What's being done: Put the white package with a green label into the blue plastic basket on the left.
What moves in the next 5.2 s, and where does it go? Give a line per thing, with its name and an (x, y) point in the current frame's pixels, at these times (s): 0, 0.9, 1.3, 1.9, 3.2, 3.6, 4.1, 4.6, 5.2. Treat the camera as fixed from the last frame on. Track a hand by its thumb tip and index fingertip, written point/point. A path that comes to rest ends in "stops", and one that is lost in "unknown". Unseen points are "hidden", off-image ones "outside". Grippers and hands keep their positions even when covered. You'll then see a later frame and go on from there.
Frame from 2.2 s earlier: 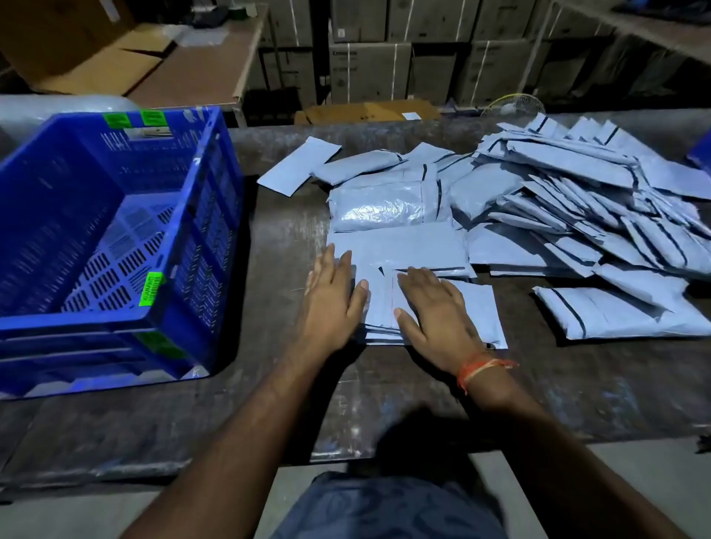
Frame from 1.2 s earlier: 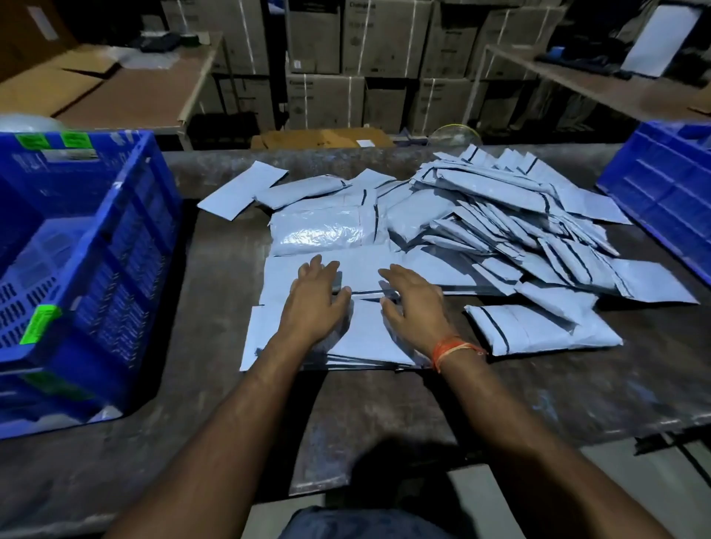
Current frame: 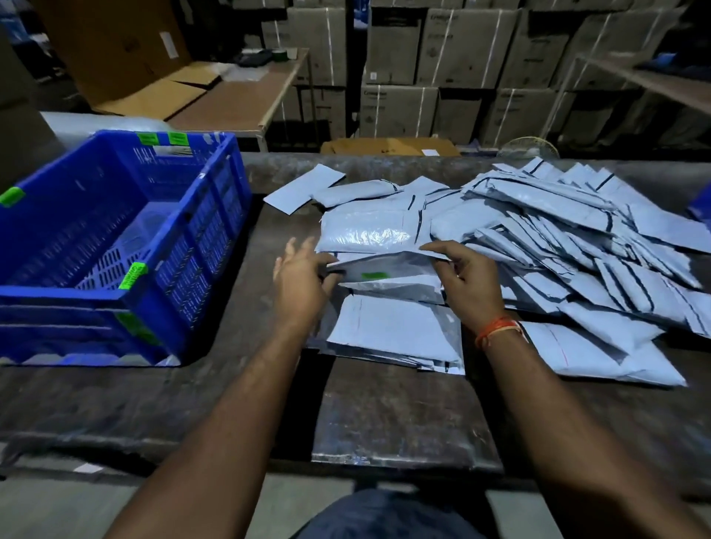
white package with green label: (381, 267) (383, 352) (403, 413) (404, 413) (388, 396) (263, 296) (68, 208) (134, 188) (182, 211)
left hand: (336, 277)/(336, 260) (307, 314)/(313, 320) (326, 372)/(321, 387) (390, 438)/(388, 400) (332, 394)/(338, 380) (156, 281)/(174, 275) outside (79, 180)/(94, 177) (151, 208)/(156, 208)
right hand: (438, 259)/(424, 248) (448, 339)/(447, 337) (478, 395)/(483, 383) (410, 440)/(411, 396) (454, 424)/(449, 398) (337, 310)/(337, 292) (127, 213)/(122, 205) (176, 173)/(185, 172) (214, 204)/(221, 206)

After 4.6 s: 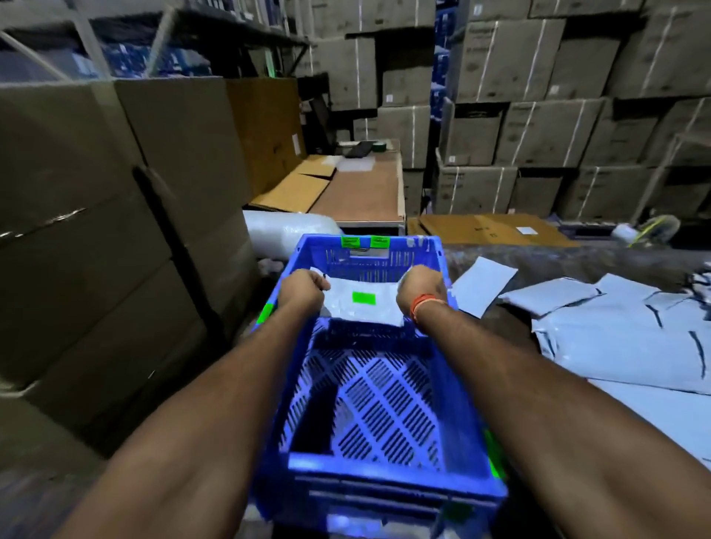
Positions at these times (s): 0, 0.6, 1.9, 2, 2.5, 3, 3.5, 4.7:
white package with green label: (363, 300) (367, 311) (365, 318) stops
white package with green label: (689, 485) (689, 485) (689, 485) (689, 485) outside outside outside outside
left hand: (312, 291)/(328, 289) (336, 308)/(335, 306) (612, 380)/(608, 364) (641, 428)/(636, 404) (700, 520)/(669, 481) outside/(692, 457) outside outside
right hand: (410, 285)/(411, 282) (412, 308)/(411, 308) (673, 427)/(640, 397) (692, 473)/(664, 438) outside outside outside outside

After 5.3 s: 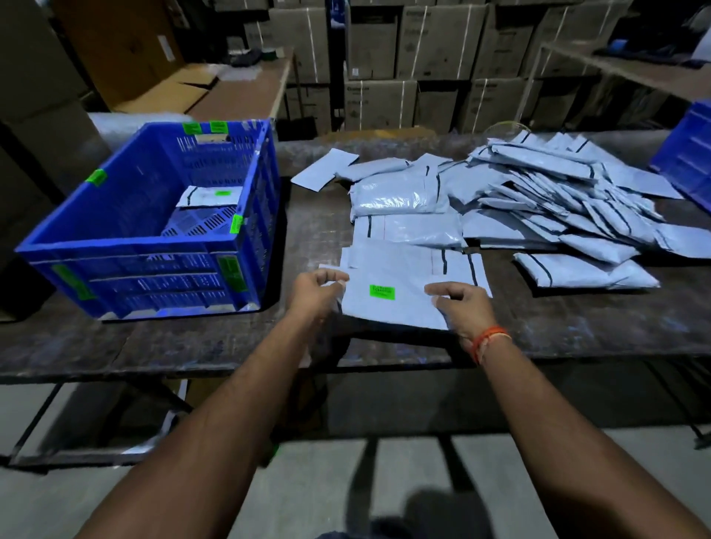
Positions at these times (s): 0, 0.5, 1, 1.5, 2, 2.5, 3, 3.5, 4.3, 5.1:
white package with green label: (387, 296) (261, 176) (182, 180) (205, 210) (201, 215) stops
white package with green label: (391, 257) (391, 257) (391, 257) (391, 257) (391, 257) (391, 257) (391, 257) (392, 259) (406, 208) (390, 318)
left hand: (340, 288)/(347, 284) (202, 181)/(209, 175) (151, 182)/(155, 177) (181, 219)/(181, 215) (171, 180)/(184, 173) (256, 138)/(265, 137) (352, 233)/(359, 222) (356, 266)/(361, 257) (366, 229)/(360, 217) (356, 320)/(357, 304)
right hand: (436, 303)/(427, 292) (318, 168)/(309, 166) (221, 163)/(222, 161) (244, 193)/(250, 194) (232, 175)/(238, 172) (293, 143)/(283, 142) (395, 246)/(392, 240) (382, 274)/(383, 260) (425, 219)/(432, 215) (424, 317)/(426, 302)

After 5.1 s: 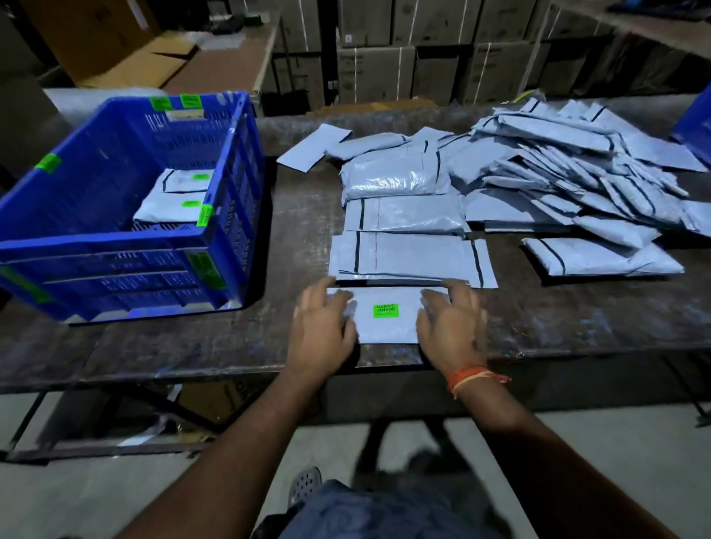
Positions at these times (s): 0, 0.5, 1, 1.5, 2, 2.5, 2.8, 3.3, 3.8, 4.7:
white package with green label: (386, 313) (386, 314) (388, 315) (360, 261) (134, 151) (140, 206) (160, 227) (166, 226) stops
left hand: (347, 320)/(348, 301) (360, 328)/(364, 300) (333, 321)/(331, 298) (295, 259)/(302, 248) (77, 153)/(85, 146) (98, 202)/(117, 202) (131, 226)/(137, 226) (123, 239)/(121, 237) (205, 128)/(213, 125) (351, 264)/(356, 255)
right hand: (423, 315)/(425, 297) (416, 329)/(411, 301) (433, 317)/(435, 301) (420, 264)/(415, 253) (217, 144)/(202, 142) (203, 186)/(215, 183) (217, 218)/(229, 209) (211, 220)/(221, 210) (264, 140)/(251, 140) (361, 271)/(370, 258)

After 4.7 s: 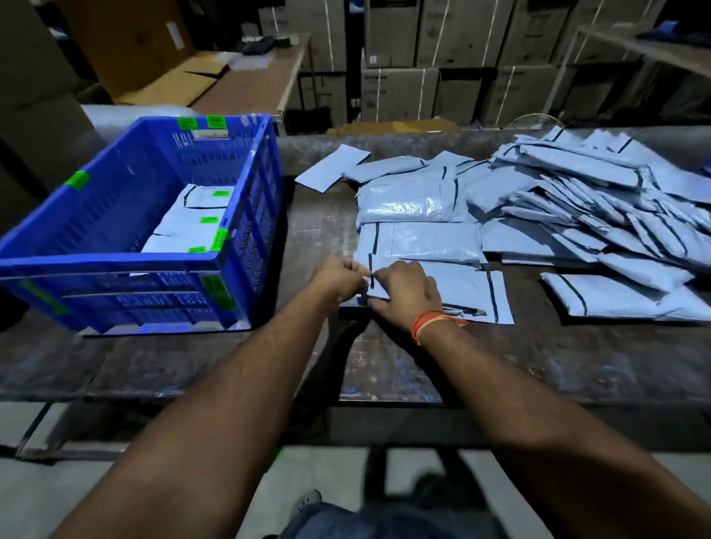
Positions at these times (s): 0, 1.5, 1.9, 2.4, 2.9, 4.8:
white package with green label: hidden (387, 349) (387, 348) (391, 346) (363, 273) hidden
white package with green label: (417, 287) hidden hidden hidden (386, 357) (386, 357)
left hand: (362, 291)/(367, 284) (356, 359)/(361, 330) (325, 353)/(320, 341) (335, 344)/(341, 327) (301, 261)/(303, 251) unknown
right hand: (371, 299)/(381, 286) (423, 369)/(424, 339) (447, 367)/(453, 346) (445, 359)/(444, 337) (423, 277)/(419, 267) unknown

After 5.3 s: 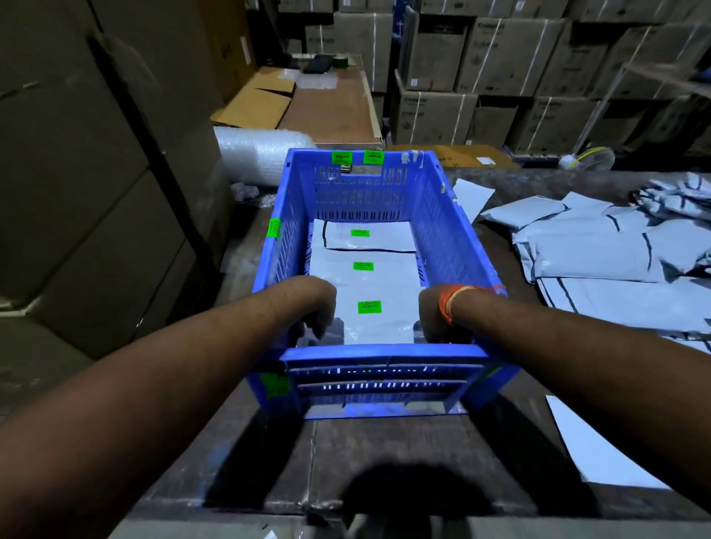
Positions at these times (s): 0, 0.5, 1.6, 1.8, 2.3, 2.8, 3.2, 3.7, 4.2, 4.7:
white package with green label: (600, 447) (600, 447) (619, 434) (616, 433) (641, 440) (667, 301) (417, 187) (364, 211) (362, 228) (373, 222)
left hand: (316, 340)/(317, 328) (490, 246)/(490, 241) (620, 450)/(606, 408) (595, 448)/(577, 407) (590, 443)/(602, 431) (601, 296)/(590, 283) (339, 174)/(343, 168) (316, 200)/(319, 199) (315, 225)/(316, 226) (350, 179)/(355, 168)
right hand: (434, 346)/(447, 337) (532, 253)/(532, 254) (680, 456)/(648, 415) (706, 456)/(684, 421) outside outside (482, 193)/(467, 191) (400, 207)/(398, 208) (402, 224)/(403, 227) (409, 168)/(403, 170)

